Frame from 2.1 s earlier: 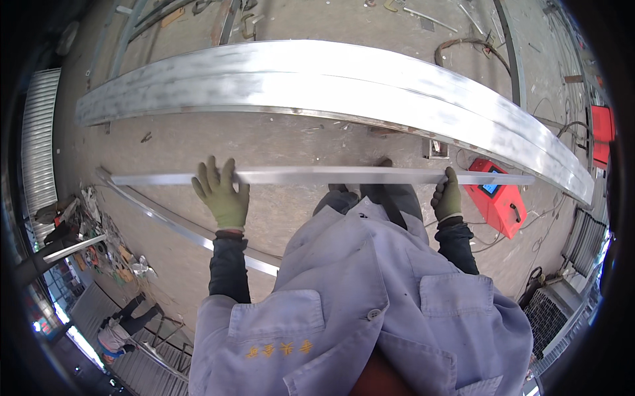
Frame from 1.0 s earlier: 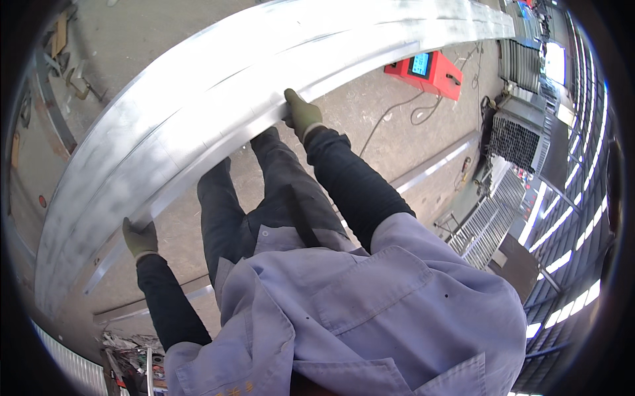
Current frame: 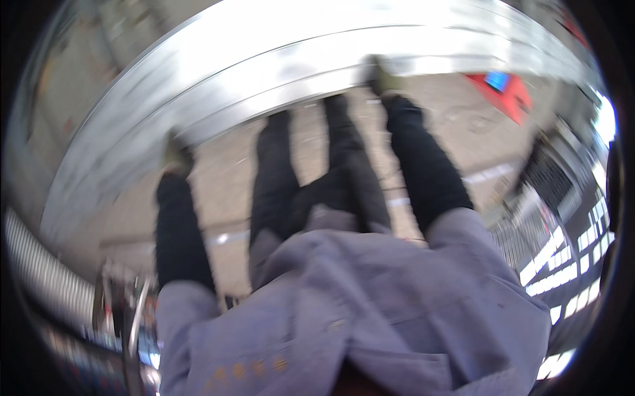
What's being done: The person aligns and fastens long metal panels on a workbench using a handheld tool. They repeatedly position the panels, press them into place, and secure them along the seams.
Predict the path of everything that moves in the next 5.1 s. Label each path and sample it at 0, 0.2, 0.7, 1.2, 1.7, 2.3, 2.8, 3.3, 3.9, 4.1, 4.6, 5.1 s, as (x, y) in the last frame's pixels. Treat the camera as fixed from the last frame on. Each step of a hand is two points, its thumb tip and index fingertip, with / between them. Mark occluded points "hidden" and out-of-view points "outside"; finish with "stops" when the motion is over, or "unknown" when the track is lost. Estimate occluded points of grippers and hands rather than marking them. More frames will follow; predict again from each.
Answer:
long narrow metal bar: (270, 95) (280, 99) (284, 93) (287, 93) (277, 96) (275, 96) (276, 96) (275, 97) (274, 100) (278, 103) (266, 98) (265, 96)
left hand: (172, 139)/(179, 147) (180, 129)/(192, 138) (183, 124)/(196, 135) (185, 126)/(199, 139) (167, 149)/(191, 147) (172, 135)/(186, 145) (171, 134)/(184, 141) (171, 135)/(184, 141) (172, 133)/(184, 141) (168, 138)/(175, 149) (160, 142)/(170, 150) (157, 144)/(167, 151)
right hand: (363, 63)/(366, 69) (370, 54)/(367, 69) (379, 51)/(374, 64) (380, 52)/(376, 62) (381, 53)/(375, 59) (381, 53)/(377, 59) (382, 52)/(379, 57) (381, 50)/(378, 58) (382, 53)/(379, 57) (374, 67)/(379, 52) (358, 56)/(358, 75) (359, 56)/(353, 82)

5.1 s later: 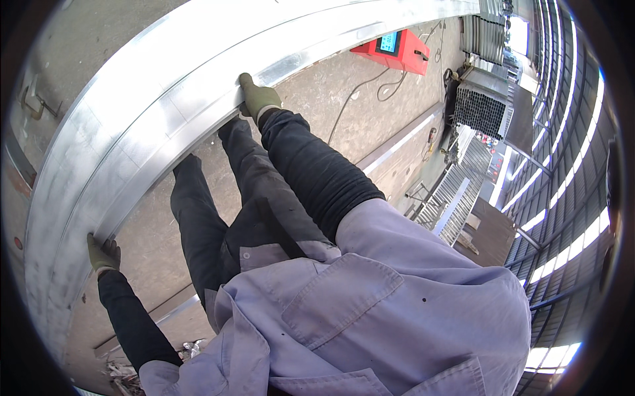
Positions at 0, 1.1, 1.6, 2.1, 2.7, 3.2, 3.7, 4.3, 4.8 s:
long narrow metal bar: (164, 150) (144, 177) (139, 197) (136, 204) (137, 203) (143, 185) (153, 176) (151, 178) (181, 150)
small thin marking tool: hidden (118, 167) (97, 227) (98, 224) (101, 221) (117, 191) (122, 191) (164, 141) (220, 96)
left hand: (87, 233)/(99, 235) (105, 225)/(91, 252) (113, 214)/(94, 242) (113, 214)/(92, 240) (112, 210)/(92, 239) (111, 216)/(93, 246) (110, 220)/(96, 248) (109, 222)/(100, 242) (159, 166)/(139, 184)
right hand: (243, 75)/(246, 105) (118, 177)/(124, 168) (92, 230)/(96, 223) (95, 227)/(99, 219) (95, 220)/(99, 212) (113, 193)/(118, 184) (120, 191)/(123, 183) (161, 138)/(165, 134) (173, 134)/(174, 133)

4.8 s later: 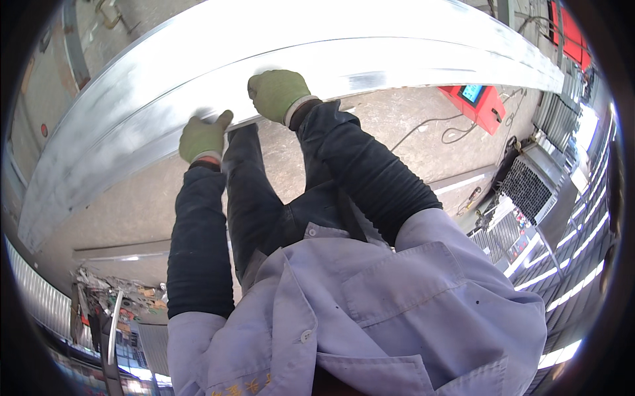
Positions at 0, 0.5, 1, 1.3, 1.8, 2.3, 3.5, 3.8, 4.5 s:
long narrow metal bar: (256, 111) (284, 97) (283, 97) (284, 97) (283, 98) (283, 98) (284, 97) (283, 97) (285, 92)
small thin marking tool: (312, 79) (368, 70) (411, 68) (423, 68) (437, 69) (441, 70) (439, 71) (448, 70) hidden
left hand: (231, 116)/(203, 124) (219, 118)/(194, 130) (212, 119)/(188, 134) (210, 119)/(187, 135) (209, 120)/(186, 134) (208, 121)/(184, 135) stops
right hand: (258, 93)/(259, 93) (350, 67)/(349, 68) (413, 61)/(412, 63) (425, 63)/(423, 66) (439, 65)/(439, 67) (444, 66)/(445, 67) (442, 67)/(442, 68) (450, 67)/(449, 68) (392, 82)/(388, 77)

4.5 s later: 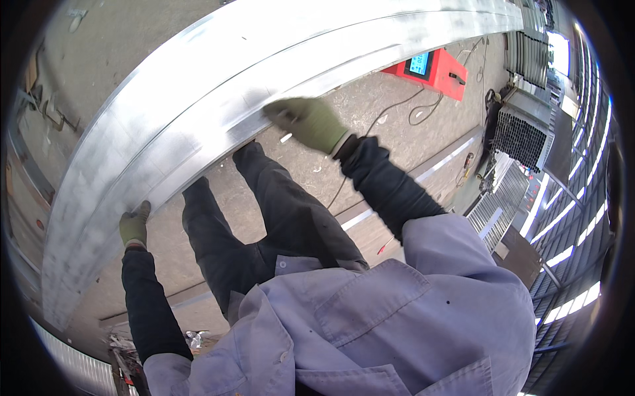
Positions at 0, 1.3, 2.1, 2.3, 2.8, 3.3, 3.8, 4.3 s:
long narrow metal bar: (208, 147) (167, 150) (140, 128) (141, 126) (135, 134) (138, 130) (142, 131) (146, 126)
left hand: (148, 203)/(135, 216) (94, 233)/(104, 226) (69, 212)/(77, 211) (70, 211)/(78, 209) (75, 194)/(85, 199) (73, 197)/(87, 203) (77, 201)/(93, 212) (79, 198)/(96, 211)
right hand: (274, 113)/(273, 107) (249, 77)/(254, 99) (217, 47)/(235, 72) (217, 44)/(237, 69) (229, 31)/(242, 64) (241, 33)/(257, 60) (253, 32)/(261, 48) (268, 28)/(271, 45)

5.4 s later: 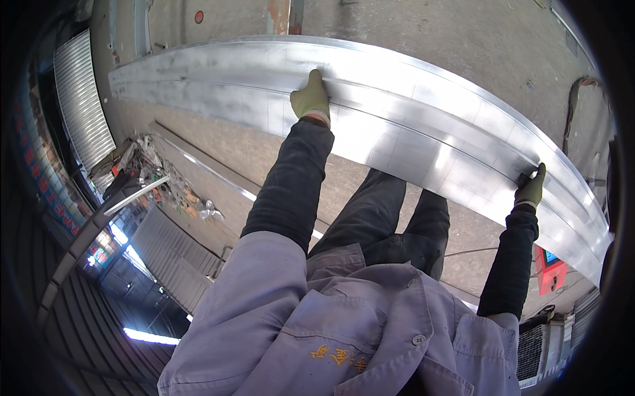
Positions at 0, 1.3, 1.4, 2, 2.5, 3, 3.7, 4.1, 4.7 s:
long narrow metal bar: (442, 117) (442, 114) (441, 114) (445, 114) (415, 107) (439, 112) (444, 113) stops
left hand: (315, 71)/(307, 91) (335, 64)/(309, 81) (334, 64)/(308, 81) (334, 64)/(307, 81) (283, 76)/(284, 64) (300, 62)/(302, 66) (303, 59)/(303, 66) (303, 58)/(303, 64) (308, 58)/(308, 65)
right hand: (542, 162)/(532, 165) (544, 162)/(533, 170) (544, 161)/(533, 170) (543, 162)/(533, 168) (508, 149)/(510, 151) (530, 152)/(515, 165) stops

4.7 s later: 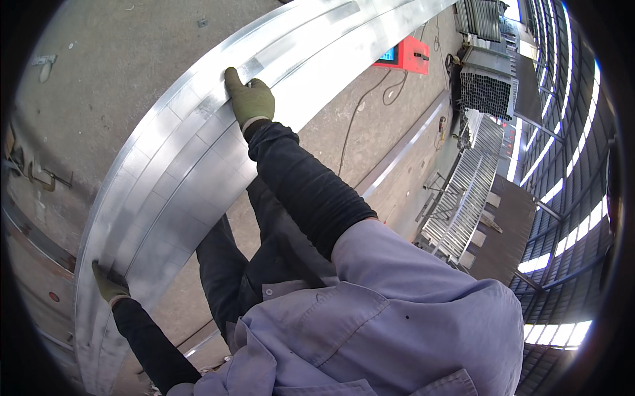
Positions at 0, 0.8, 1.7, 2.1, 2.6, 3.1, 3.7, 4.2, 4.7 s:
long narrow metal bar: (157, 165) (153, 169) (149, 172) (149, 174) (162, 167) (152, 169) (148, 175) (140, 177) (152, 160)
left hand: (93, 263)/(100, 261) (106, 252)/(110, 264) (98, 249)/(111, 275) (98, 250)/(111, 275) (120, 250)/(106, 253) (99, 259)/(105, 267) (96, 262)/(106, 267) (114, 259)/(108, 252) (107, 236)/(107, 276)
right hand: (230, 71)/(242, 92) (242, 51)/(255, 82) (249, 50)/(258, 77) (249, 51)/(256, 73) (262, 70)/(256, 55) (220, 72)/(234, 90) (216, 78)/(232, 98) (219, 90)/(234, 76) (232, 56)/(246, 80)

